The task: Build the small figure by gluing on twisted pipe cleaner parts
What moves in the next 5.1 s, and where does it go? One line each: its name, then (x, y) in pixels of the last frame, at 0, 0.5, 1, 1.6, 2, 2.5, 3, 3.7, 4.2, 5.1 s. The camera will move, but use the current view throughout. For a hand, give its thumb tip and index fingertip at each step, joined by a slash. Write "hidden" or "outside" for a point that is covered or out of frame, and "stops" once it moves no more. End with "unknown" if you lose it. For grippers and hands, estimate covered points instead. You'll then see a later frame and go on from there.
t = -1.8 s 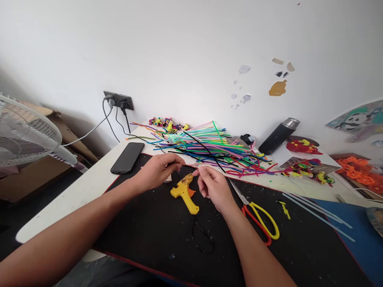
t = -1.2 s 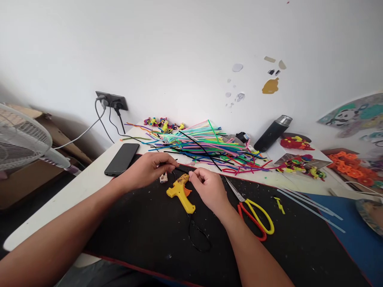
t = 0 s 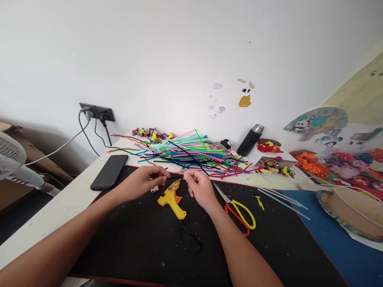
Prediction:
short black pipe cleaner: (177, 175) (177, 181) (177, 181) (169, 173) (168, 172) (174, 176) (187, 163) (190, 161) (195, 166) (190, 167)
pink lighter: hidden hidden (212, 197) (212, 197) (201, 194) (195, 193) (188, 177) (201, 180) (199, 179) hidden
left hand: (169, 177)/(170, 179) (173, 183)/(174, 185) (174, 182)/(172, 186) (167, 175)/(165, 178) (167, 175)/(165, 178) (172, 179)/(169, 185) (190, 162)/(185, 170) (192, 162)/(187, 167) (198, 168)/(191, 175) (190, 169)/(185, 174)
right hand: (184, 173)/(186, 181) (181, 176)/(183, 185) (181, 177)/(183, 185) (195, 197)/(195, 199) (205, 199)/(205, 198) (195, 194)/(200, 196) (187, 164)/(188, 170) (197, 166)/(196, 171) (196, 166)/(191, 173) unknown

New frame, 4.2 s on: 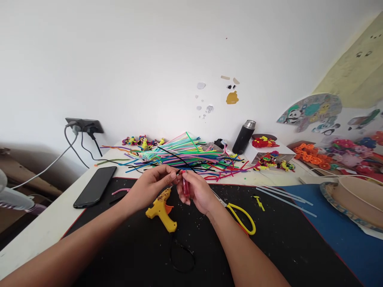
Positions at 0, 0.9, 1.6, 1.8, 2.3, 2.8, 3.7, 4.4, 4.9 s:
left hand: (180, 173)/(177, 181) (175, 175)/(173, 181) (180, 178)/(174, 175) (179, 178)/(173, 176) (174, 181)/(172, 178) (177, 178)/(171, 177) (174, 181)/(170, 178) (178, 179)/(170, 181) (178, 180)/(169, 177)

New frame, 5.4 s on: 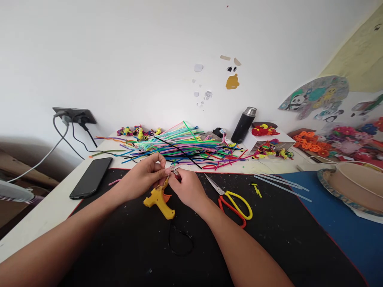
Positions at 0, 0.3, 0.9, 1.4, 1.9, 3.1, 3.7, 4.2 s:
pink lighter: (178, 175) (179, 175) (179, 174) (175, 178) (178, 174) hidden (199, 157) (190, 160)
right hand: (170, 175)/(176, 184) (171, 174)/(177, 182) (170, 174)/(177, 183) (166, 178)/(169, 186) (170, 173)/(178, 183) unknown

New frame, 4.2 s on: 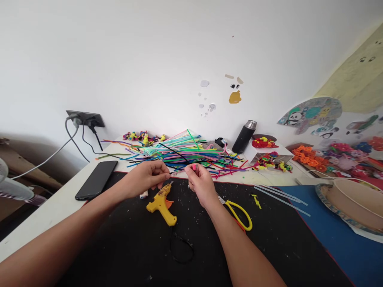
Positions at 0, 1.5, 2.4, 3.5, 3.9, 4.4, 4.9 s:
short black pipe cleaner: (177, 171) (175, 170) (171, 173) (173, 175) (179, 184) (176, 177) (176, 174)
pink lighter: (194, 168) (182, 186) stops
red and yellow scissors: (233, 210) (233, 210) (222, 217) (229, 238) (177, 244) (176, 241) (180, 251)
left hand: (173, 177)/(167, 179) (169, 174)/(167, 175) (167, 176)/(167, 175) (174, 180)/(170, 181) (181, 189)/(178, 190) (176, 178)/(173, 182) (172, 175)/(171, 179)
right hand: (185, 166)/(187, 172) (184, 170)/(180, 174) (228, 215)/(222, 206) (230, 210)/(228, 215) (197, 208)/(187, 215) (192, 201)/(177, 199) (189, 207)/(177, 209)

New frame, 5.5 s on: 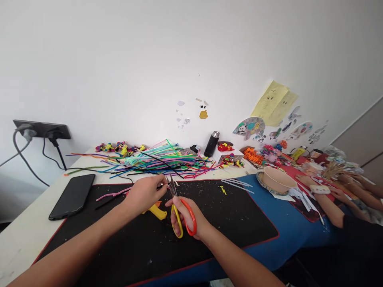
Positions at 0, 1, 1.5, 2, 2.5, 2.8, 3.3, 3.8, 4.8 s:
red and yellow scissors: (180, 209) (180, 208) (180, 209) (181, 209) (181, 209) (181, 210) (184, 209) (197, 203) (216, 191)
left hand: (165, 185)/(164, 188) (167, 187)/(165, 191) (167, 188)/(166, 191) (167, 188)/(165, 191) (167, 188)/(165, 191) (167, 188)/(165, 192) (168, 187)/(166, 191) (185, 181)/(185, 184) (193, 174)/(195, 174)
right hand: (174, 195)/(165, 204) (174, 194)/(165, 204) (174, 195)/(165, 205) (175, 196)/(165, 206) (175, 196)/(166, 206) (174, 196)/(166, 206) (174, 197)/(168, 206) (187, 193)/(187, 198) (203, 187)/(205, 195)

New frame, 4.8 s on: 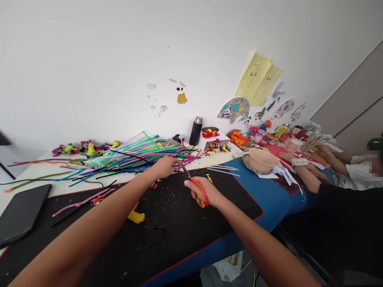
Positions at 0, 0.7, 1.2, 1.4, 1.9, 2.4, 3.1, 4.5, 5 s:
left hand: (175, 167)/(178, 166) (168, 181)/(169, 183) (162, 175)/(163, 178) (159, 179)/(163, 181) (165, 179)/(168, 181) (146, 171)/(147, 170) (124, 153)/(124, 151) (141, 171)/(140, 175) (144, 174)/(143, 179)
right hand: (184, 180)/(187, 188) (194, 188)/(199, 183) (195, 190)/(197, 186) (187, 187)/(189, 186) (173, 190)/(175, 191) (162, 176)/(162, 180) (149, 166)/(149, 167) (148, 170)/(146, 172) (147, 174)/(145, 177)

